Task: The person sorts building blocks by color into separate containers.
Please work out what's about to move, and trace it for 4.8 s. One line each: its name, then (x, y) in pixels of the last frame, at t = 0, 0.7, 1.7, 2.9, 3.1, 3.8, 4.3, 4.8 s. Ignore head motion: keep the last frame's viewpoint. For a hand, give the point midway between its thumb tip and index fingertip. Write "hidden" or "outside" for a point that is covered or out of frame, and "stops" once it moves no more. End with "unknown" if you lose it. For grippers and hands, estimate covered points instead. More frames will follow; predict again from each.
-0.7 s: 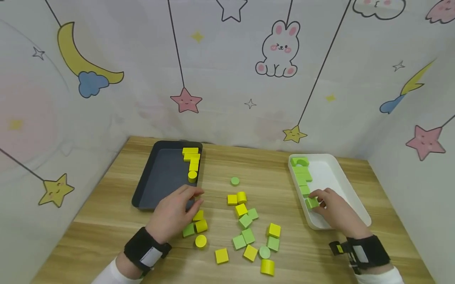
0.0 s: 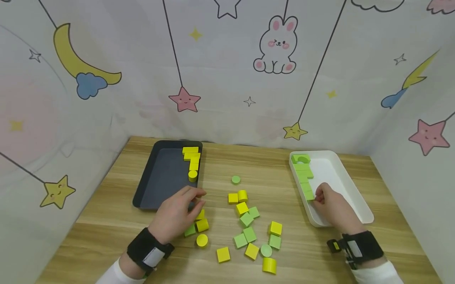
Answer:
yellow cylinder block: (203, 225) (203, 225) (201, 204) (193, 182) stops
left hand: (202, 198) (202, 201) (204, 200) (194, 184) (197, 189) (203, 194) stops
right hand: (310, 198) (307, 208) (298, 215) (293, 216) (292, 216) (260, 239) (242, 224) (247, 218)

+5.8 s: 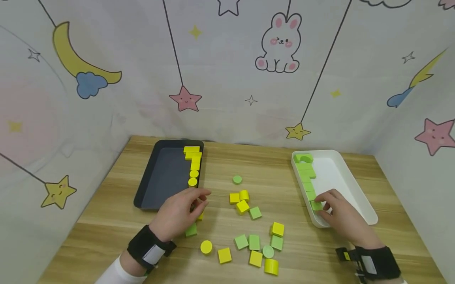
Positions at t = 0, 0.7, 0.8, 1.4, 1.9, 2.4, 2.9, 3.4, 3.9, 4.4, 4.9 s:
yellow cube block: (242, 207) (242, 207) (242, 207) (242, 207) (244, 208) (236, 209) (186, 188) (191, 191) (193, 191) (193, 190) hidden
left hand: (206, 197) (205, 197) (206, 197) (211, 201) (242, 207) (233, 206) (186, 188) (186, 191) (186, 190) (193, 186) (211, 190)
right hand: (311, 206) (315, 204) (315, 203) (308, 210) (297, 216) (296, 216) (294, 217) (293, 217) (292, 217) (292, 217) (270, 229)

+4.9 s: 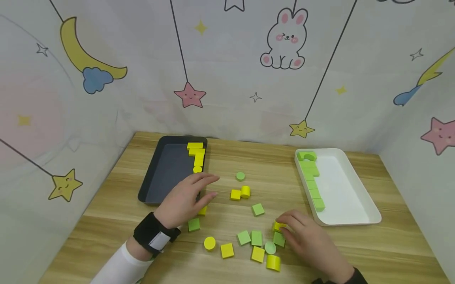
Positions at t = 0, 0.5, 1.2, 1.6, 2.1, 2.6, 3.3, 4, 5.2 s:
green square block: (257, 238) (255, 238) (329, 204) (329, 211) (326, 216) (329, 216) (323, 215) hidden hidden
left hand: (214, 186) (215, 189) (216, 191) (216, 190) (216, 191) (217, 192) (217, 192) (207, 186) (279, 227)
right hand: (273, 226) (247, 238) (317, 203) (322, 212) (322, 217) (326, 211) (320, 211) (307, 211) (302, 215)

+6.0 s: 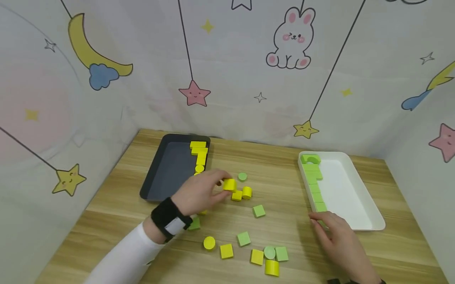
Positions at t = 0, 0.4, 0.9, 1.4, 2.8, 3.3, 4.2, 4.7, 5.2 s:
yellow cube block: (229, 185) (190, 190) (193, 195) stops
green square block: (259, 211) (259, 211) (259, 211) (259, 211) (259, 211) (257, 216) (329, 181) (323, 183) (322, 183)
left hand: (228, 189) (189, 191) (187, 191) (188, 188) (190, 190) stops
right hand: (305, 218) (304, 219) (305, 218) (304, 219) (297, 217) (250, 214) (319, 181) (320, 182) (319, 189)

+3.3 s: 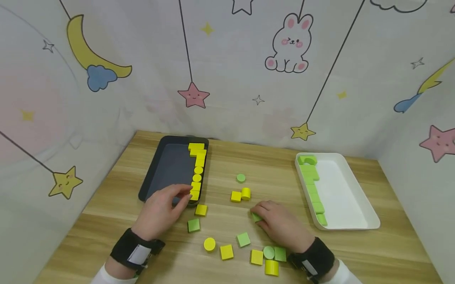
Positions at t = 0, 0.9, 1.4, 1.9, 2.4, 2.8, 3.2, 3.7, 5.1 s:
green square block: (257, 216) (325, 181) (319, 183) stops
yellow square block: (201, 210) (201, 210) (201, 210) (201, 210) (201, 210) (205, 211) (207, 212) (186, 161) (194, 157)
left hand: (189, 192) (189, 193) (190, 193) (190, 193) (199, 203) (205, 208) (207, 210) (188, 163) (190, 153)
right hand: (250, 215) (316, 181) (317, 182) (317, 189) (310, 216) (311, 215) (309, 216) (305, 218) (304, 218)

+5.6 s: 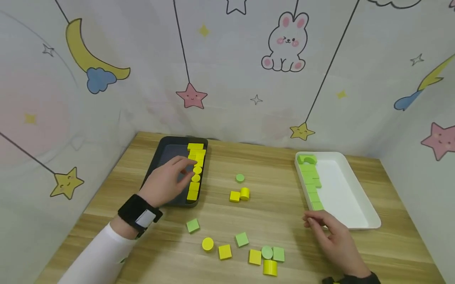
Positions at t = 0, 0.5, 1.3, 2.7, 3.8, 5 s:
green square block: (279, 254) (279, 254) (297, 231) (321, 191) stops
yellow cylinder block: (245, 193) (245, 193) (245, 193) (245, 193) (245, 193) (224, 171)
left hand: (192, 169) (192, 181) (193, 182) (193, 184) (209, 189) (224, 172)
right hand: (302, 216) (288, 227) (286, 226) (316, 191) (300, 213) (298, 215)

